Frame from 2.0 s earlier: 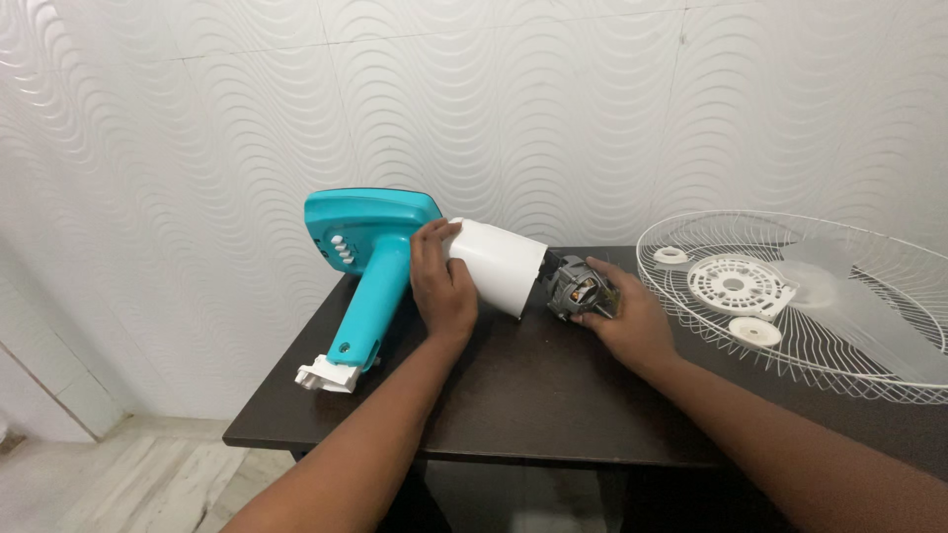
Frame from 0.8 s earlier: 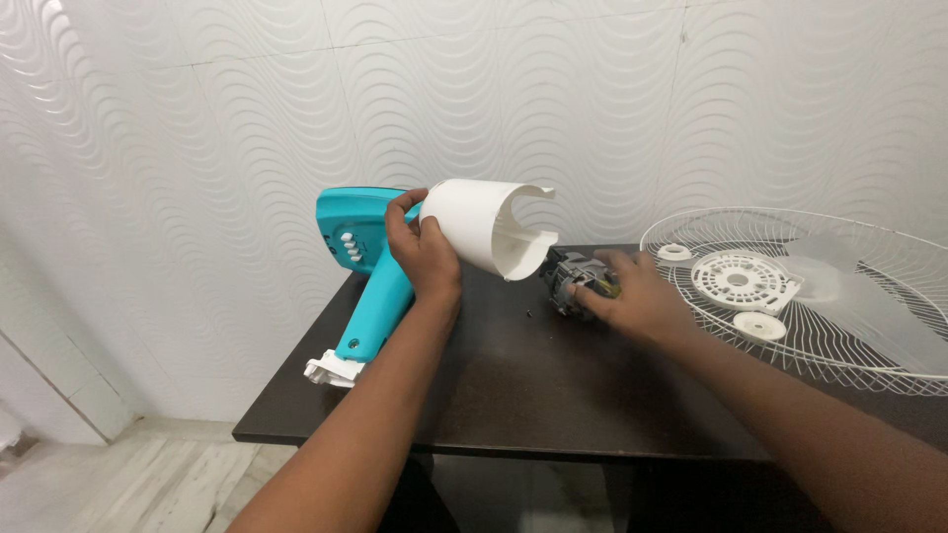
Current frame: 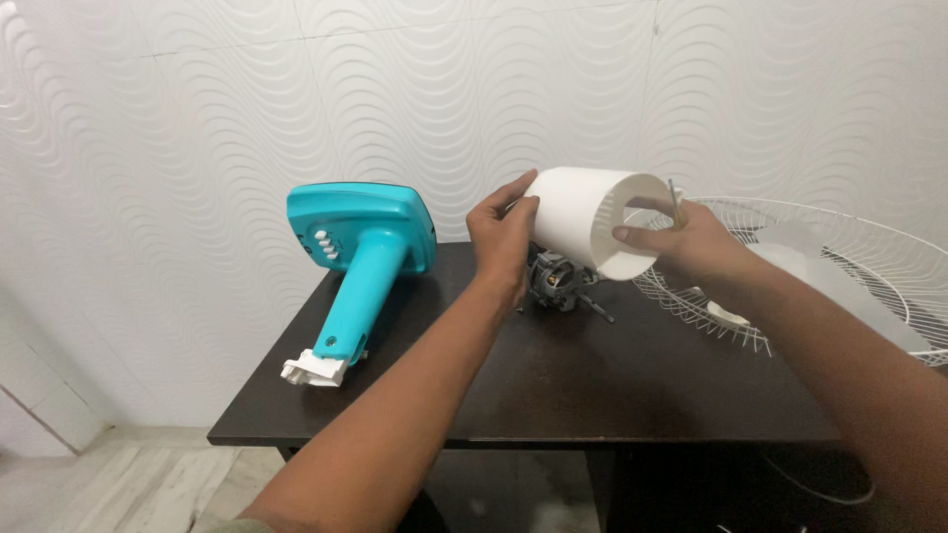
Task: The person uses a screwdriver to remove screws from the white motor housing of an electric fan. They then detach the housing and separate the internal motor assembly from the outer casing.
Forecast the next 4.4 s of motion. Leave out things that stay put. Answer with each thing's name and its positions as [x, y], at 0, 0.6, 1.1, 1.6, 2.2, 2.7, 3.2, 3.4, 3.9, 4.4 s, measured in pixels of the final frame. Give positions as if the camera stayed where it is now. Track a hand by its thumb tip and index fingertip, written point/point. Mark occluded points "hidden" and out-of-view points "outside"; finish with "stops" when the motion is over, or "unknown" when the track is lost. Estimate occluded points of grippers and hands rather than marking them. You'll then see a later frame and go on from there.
white plastic motor housing: [595, 219] [778, 171] [871, 238] [865, 244] [855, 253] stops
yellow-handled screwdriver: [677, 209] [854, 169] [931, 250] [756, 264] [576, 278] [586, 294] [558, 307] [563, 307] [582, 291] [592, 283]
black gearbox cover with white knob: [528, 255] [527, 257] [527, 257] [527, 257] [520, 258] [520, 264] [526, 261] [526, 261] [517, 271] [523, 278]
left hand: [534, 201]/[534, 174] [512, 251]/[514, 237] [511, 312]/[512, 297] [514, 314]/[512, 308] [500, 307]/[500, 305] [493, 294]/[491, 276] [530, 306]/[525, 270] [533, 303]/[529, 274] [524, 297]/[529, 251] [520, 299]/[516, 260]
right hand: [616, 238]/[628, 224] [806, 201]/[825, 175] [877, 239]/[893, 229] [843, 218]/[868, 225] [558, 311]/[567, 260] [558, 298]/[582, 251] [534, 314]/[537, 300] [538, 314]/[552, 305] [575, 292]/[585, 280] [577, 286]/[597, 286]

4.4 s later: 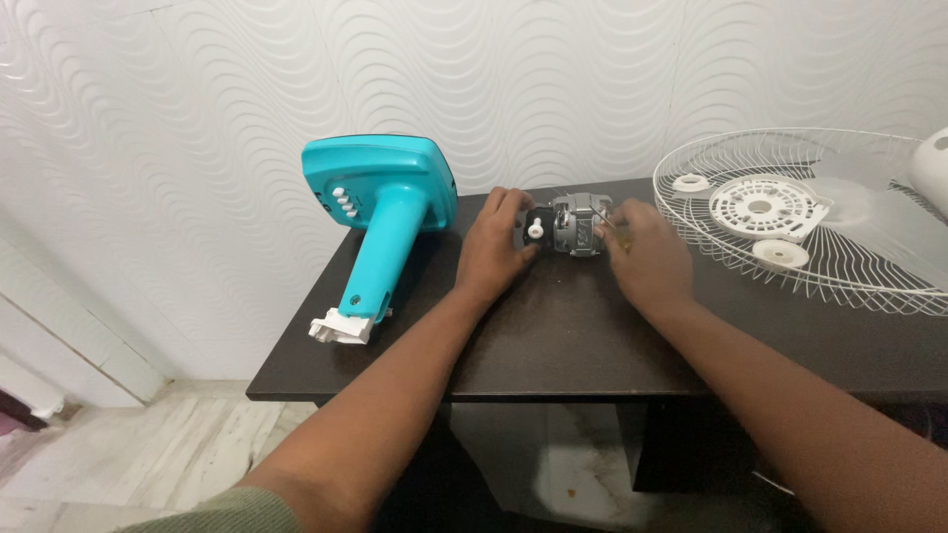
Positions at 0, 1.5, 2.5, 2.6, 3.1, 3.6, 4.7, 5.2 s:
yellow-handled screwdriver: [613, 228] [618, 230] [627, 229] [626, 228] [633, 226] [628, 231] stops
black gearbox cover with white knob: [538, 227] [517, 215] [514, 199] [517, 200] [557, 238] [562, 235] [582, 249] [585, 245]
left hand: [535, 249]/[529, 207] [549, 238]/[516, 212] [506, 196]/[497, 188] [513, 204]/[499, 188] [569, 257]/[553, 221] [563, 242]/[565, 212] [571, 253]/[570, 234] [579, 260]/[575, 234]
right hand: [596, 232]/[618, 231] [598, 231]/[619, 229] [591, 229]/[605, 230] [592, 231]/[602, 228] [603, 220]/[603, 210] [587, 239]/[590, 229] stops

